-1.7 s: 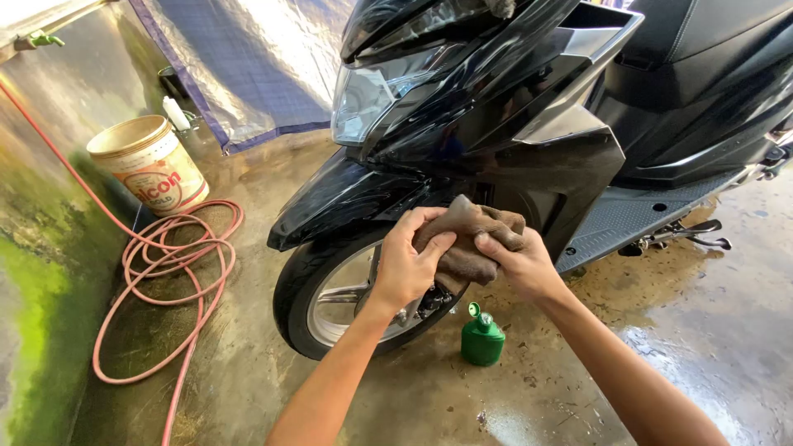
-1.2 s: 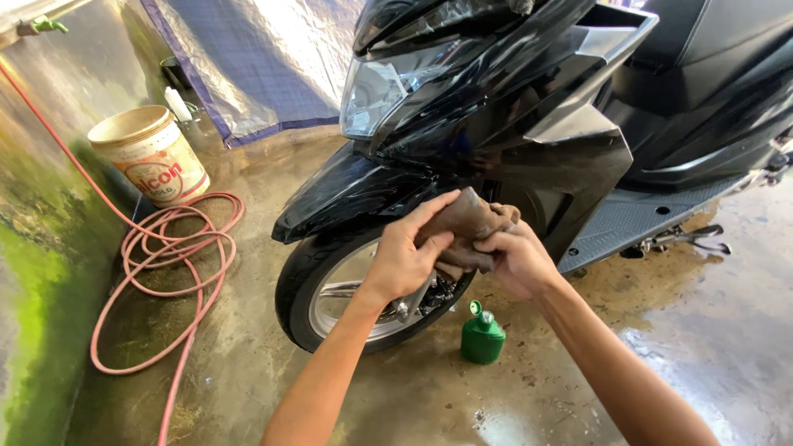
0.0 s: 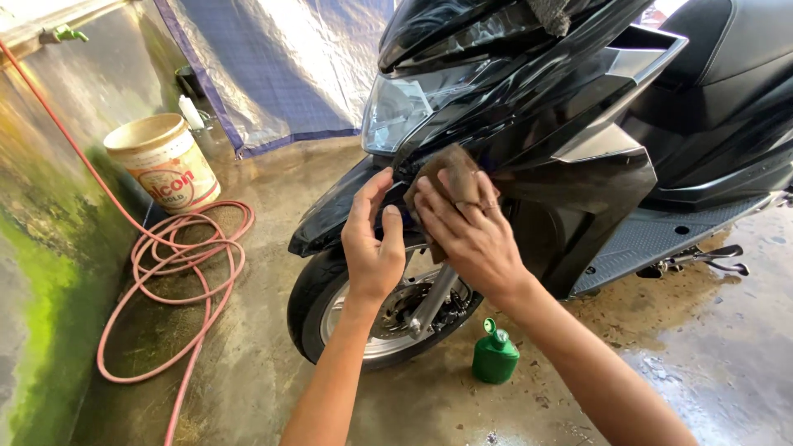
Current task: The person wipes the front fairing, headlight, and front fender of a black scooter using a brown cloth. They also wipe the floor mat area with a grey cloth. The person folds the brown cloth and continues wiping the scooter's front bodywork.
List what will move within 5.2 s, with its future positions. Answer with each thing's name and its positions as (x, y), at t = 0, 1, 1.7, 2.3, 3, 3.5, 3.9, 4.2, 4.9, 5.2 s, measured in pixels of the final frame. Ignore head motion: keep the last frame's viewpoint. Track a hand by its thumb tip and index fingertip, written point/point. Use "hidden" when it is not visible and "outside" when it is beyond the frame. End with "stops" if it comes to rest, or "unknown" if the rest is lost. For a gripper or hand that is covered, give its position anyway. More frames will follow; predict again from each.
brown cloth: (449, 186) (529, 194) (511, 185) (530, 179) (575, 143) (566, 148) (513, 209) (425, 196) (564, 99) (479, 155)
left hand: (390, 207)/(389, 172) (376, 204)/(376, 172) (373, 203)/(373, 172) (370, 204)/(371, 174) (377, 213)/(374, 179) (382, 211)/(386, 182) (498, 285)/(486, 205) (428, 221)/(409, 201) (612, 157)/(615, 96) (511, 209)/(518, 160)
right hand: (436, 221)/(410, 197) (517, 228)/(477, 206) (500, 226)/(454, 205) (513, 229)/(478, 201) (555, 177)/(549, 130) (565, 181)/(533, 137) (524, 203)/(524, 179) (529, 213)/(534, 210) (624, 203)/(646, 185) (624, 208)/(645, 188)

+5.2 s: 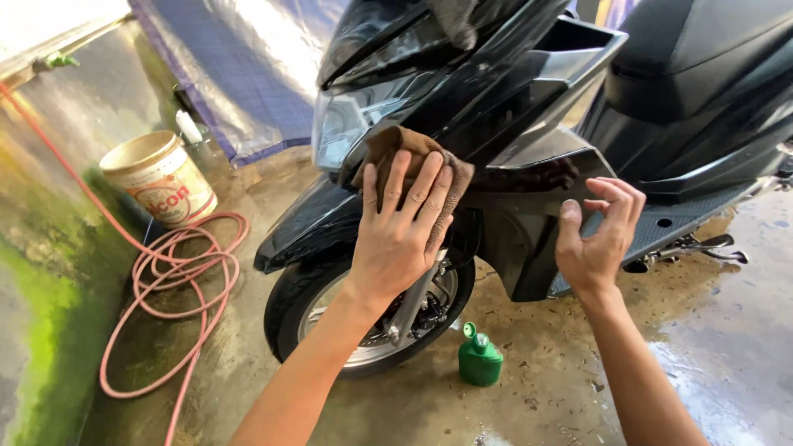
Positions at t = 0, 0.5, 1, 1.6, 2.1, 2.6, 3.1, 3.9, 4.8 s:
brown cloth: (411, 167) (493, 85) (500, 85) (498, 83) (412, 169) (428, 155) (475, 154) (448, 184) (347, 201)
left hand: (453, 217)/(449, 169) (544, 137)/(543, 87) (544, 135)/(553, 79) (551, 122)/(561, 78) (452, 206)/(451, 163) (481, 193)/(466, 150) (523, 176)/(512, 127) (490, 203)/(489, 167) (365, 216)/(350, 193)
right hand: (573, 203)/(590, 182) (567, 210)/(581, 189) (517, 205)/(558, 154) (514, 206)/(554, 151) (510, 210)/(553, 148) (507, 208)/(547, 160) (499, 207)/(542, 163) (503, 205)/(542, 163) (509, 205)/(544, 166)

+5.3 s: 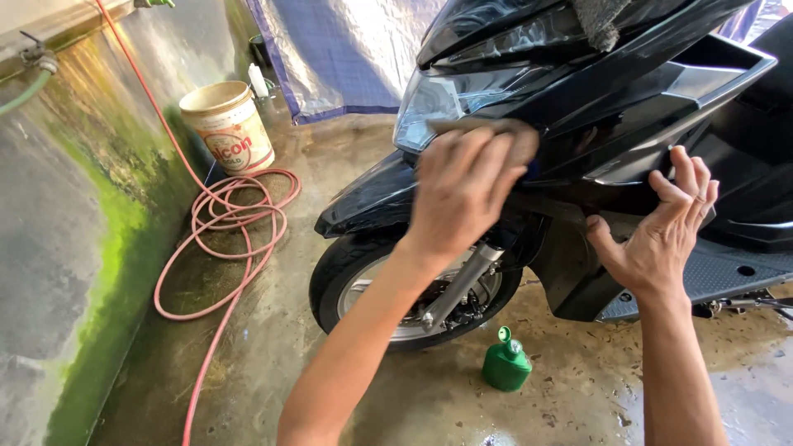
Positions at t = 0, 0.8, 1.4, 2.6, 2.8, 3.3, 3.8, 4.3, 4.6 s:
brown cloth: (483, 146) (432, 169) (440, 163) (538, 130) (478, 141) (544, 128) (482, 148) (450, 161) (466, 150)
left hand: (525, 163)/(510, 134) (455, 183)/(444, 155) (471, 174)/(453, 150) (581, 128)/(577, 107) (513, 157)/(497, 130) (583, 132)/(583, 101) (522, 158)/(514, 133) (478, 170)/(465, 148) (506, 156)/(500, 136)
right hand: (599, 215)/(651, 182) (600, 214)/(653, 181) (599, 208)/(654, 180) (594, 208)/(650, 176) (594, 204)/(648, 162) (580, 200)/(646, 148) (584, 199)/(649, 145) stops

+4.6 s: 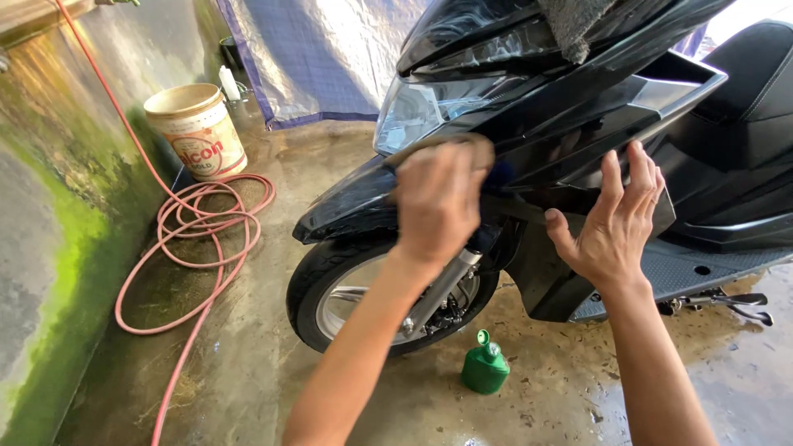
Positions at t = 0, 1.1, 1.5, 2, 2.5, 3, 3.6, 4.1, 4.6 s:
brown cloth: (441, 159) (444, 118) (410, 154) (435, 127) (483, 97) (438, 121) (394, 208) (444, 279) (471, 267)
left hand: (480, 165)/(474, 145) (481, 119)/(473, 103) (432, 158)/(421, 137) (465, 134)/(455, 116) (517, 108)/(512, 76) (472, 126)/(467, 107) (405, 216)/(395, 195) (432, 238)/(433, 225) (456, 228)/(459, 214)
right hand: (553, 203)/(609, 153) (554, 205)/(612, 154) (554, 205)/(612, 155) (552, 200)/(608, 151) (552, 199)/(609, 150) (553, 200)/(610, 151) (551, 216)/(602, 164) (474, 263)/(467, 264) (471, 258)/(473, 249)

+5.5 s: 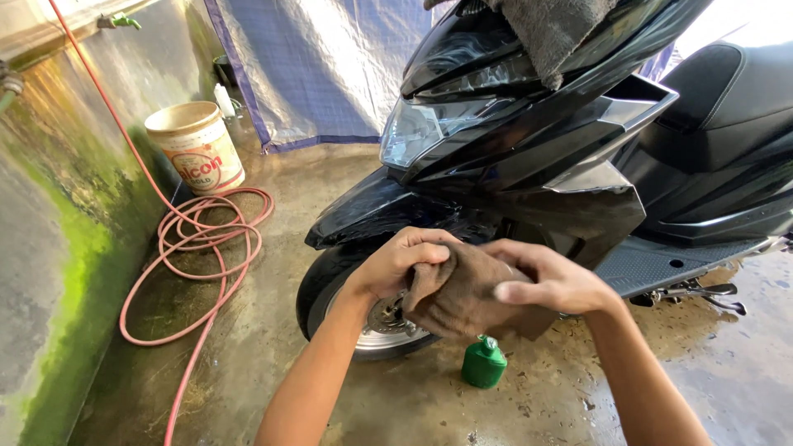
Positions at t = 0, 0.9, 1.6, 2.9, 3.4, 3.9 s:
brown cloth: (471, 292) (586, 159) (499, 173) (609, 98) (626, 95) (663, 60)
grey cloth: (551, 31) (551, 31) (551, 31) (551, 31) (551, 31) outside
left hand: (442, 252)/(457, 252) (401, 213)/(398, 195) (391, 227)/(395, 211) (446, 215)/(448, 193) (558, 102)/(542, 48) outside
right hand: (496, 297)/(470, 260) (561, 217)/(572, 155) (495, 207)/(471, 188) (565, 131)/(609, 80) (580, 135)/(614, 82) (608, 104)/(651, 43)

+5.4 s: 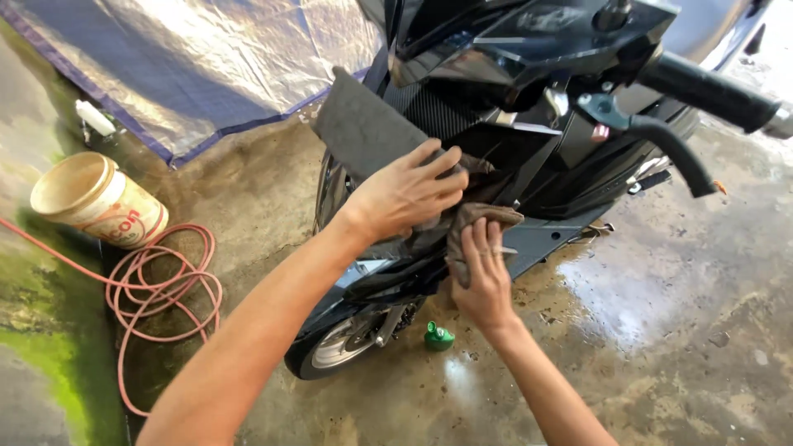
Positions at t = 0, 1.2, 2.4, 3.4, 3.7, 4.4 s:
brown cloth: (478, 233) (507, 124) (534, 93) (515, 88) (534, 110) (478, 201)
grey cloth: (384, 142) (373, 94) (378, 90) (378, 89) (380, 86) (376, 95)
left hand: (405, 220)/(453, 183) (462, 152)/(444, 161) (435, 172)/(429, 107) (414, 194)/(448, 109) (404, 198)/(468, 150) (395, 203)/(463, 154)
right hand: (455, 259)/(463, 229) (481, 164)/(477, 134) (514, 149)/(509, 85) (469, 111)/(473, 95) (505, 136)/(521, 79) (447, 223)/(472, 182)

